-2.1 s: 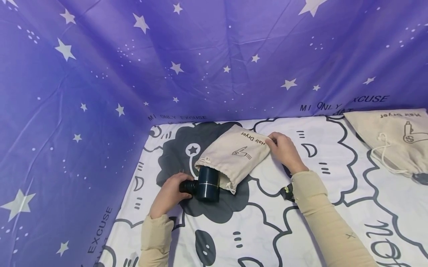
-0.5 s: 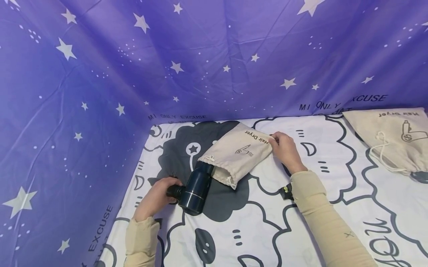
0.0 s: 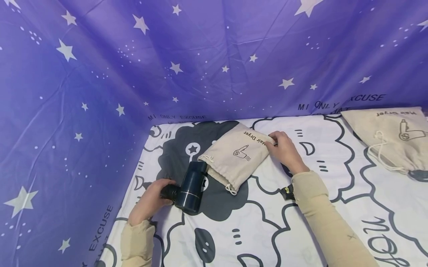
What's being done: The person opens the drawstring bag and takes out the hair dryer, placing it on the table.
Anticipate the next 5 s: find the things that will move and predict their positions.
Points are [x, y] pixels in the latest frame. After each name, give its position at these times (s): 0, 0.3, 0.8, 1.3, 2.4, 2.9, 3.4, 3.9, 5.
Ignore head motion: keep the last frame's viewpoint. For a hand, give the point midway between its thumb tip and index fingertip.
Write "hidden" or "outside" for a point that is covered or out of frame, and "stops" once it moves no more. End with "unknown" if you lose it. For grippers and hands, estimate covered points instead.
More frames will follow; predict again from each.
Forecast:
dark blue hair dryer: [190, 191] [189, 191] [188, 190] [182, 178] [175, 163] stops
beige drawstring bag: [236, 156] [237, 157] [236, 157] [236, 157] [236, 157] [236, 157] [236, 157] [236, 156] [228, 164]
left hand: [178, 195] [176, 193] [174, 193] [169, 189] [178, 175] [176, 171] [194, 161] [209, 157] [196, 176]
right hand: [275, 140] [272, 144] [271, 150] [272, 151] [271, 152] [274, 149] [281, 151] [276, 151] [264, 143]

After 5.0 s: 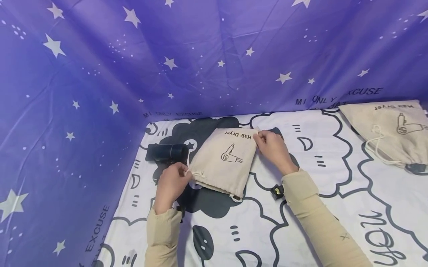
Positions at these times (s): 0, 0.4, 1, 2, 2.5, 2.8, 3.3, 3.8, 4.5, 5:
beige drawstring bag: [225, 161] [226, 165] [222, 165] [217, 171] [211, 175] stops
left hand: [193, 174] [199, 175] [195, 181] [194, 181] [187, 187] [187, 188] [194, 176] [217, 169] [242, 164] [261, 162]
right hand: [261, 140] [259, 156] [255, 153] [249, 162] [243, 166] [242, 168] [247, 164] [263, 159] [284, 159] [301, 162]

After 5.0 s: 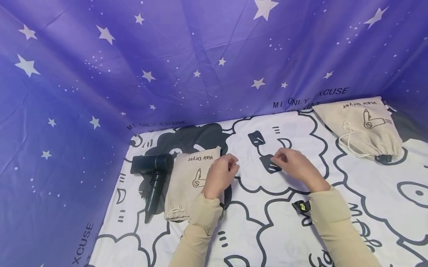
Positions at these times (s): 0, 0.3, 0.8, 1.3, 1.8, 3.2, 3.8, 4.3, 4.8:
left hand: [243, 164] [253, 164] [270, 162] [292, 164] [314, 160] [373, 161] unknown
right hand: [279, 161] [287, 162] [300, 161] [316, 160] [348, 155] [397, 145] [392, 152] [391, 148] [387, 147]

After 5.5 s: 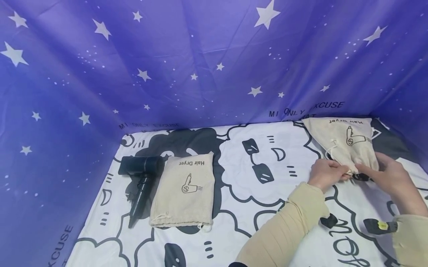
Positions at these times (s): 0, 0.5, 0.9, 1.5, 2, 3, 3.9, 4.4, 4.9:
beige drawstring bag: [344, 141] [340, 144] [334, 145] [320, 146] [309, 146] [290, 148] [268, 150] [258, 152] [251, 154]
left hand: [355, 169] [349, 172] [348, 174] [336, 177] [325, 177] [303, 178] [281, 180] [266, 180] [259, 183]
right hand: [374, 157] [367, 159] [362, 160] [350, 161] [339, 163] [315, 165] [293, 166] [280, 168] [272, 170]

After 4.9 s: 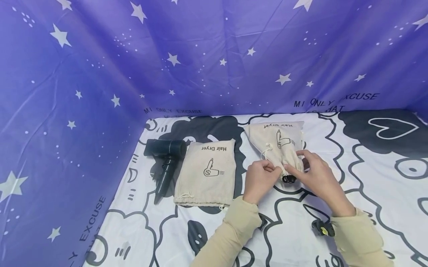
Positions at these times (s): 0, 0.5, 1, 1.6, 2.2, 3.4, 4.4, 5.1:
left hand: [284, 172] [280, 178] [271, 173] [281, 180] [280, 173] [274, 175] [261, 174] [253, 176]
right hand: [297, 160] [294, 167] [302, 184] [302, 188] [301, 180] [299, 179] [309, 181] [318, 182]

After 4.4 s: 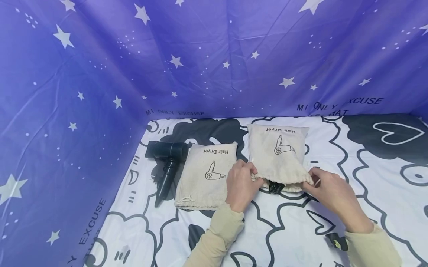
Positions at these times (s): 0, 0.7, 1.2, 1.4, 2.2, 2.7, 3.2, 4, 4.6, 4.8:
beige drawstring bag: [278, 154] [279, 156] [280, 157] [280, 158] [279, 159] [280, 159] [282, 158] [286, 160] stops
left hand: [264, 178] [255, 180] [255, 183] [256, 184] [253, 146] [256, 143] [256, 143] [256, 150] [250, 144] [251, 144]
right hand: [313, 186] [322, 187] [325, 189] [324, 190] [322, 193] [318, 187] [321, 183] [336, 173] [334, 175] [335, 171]

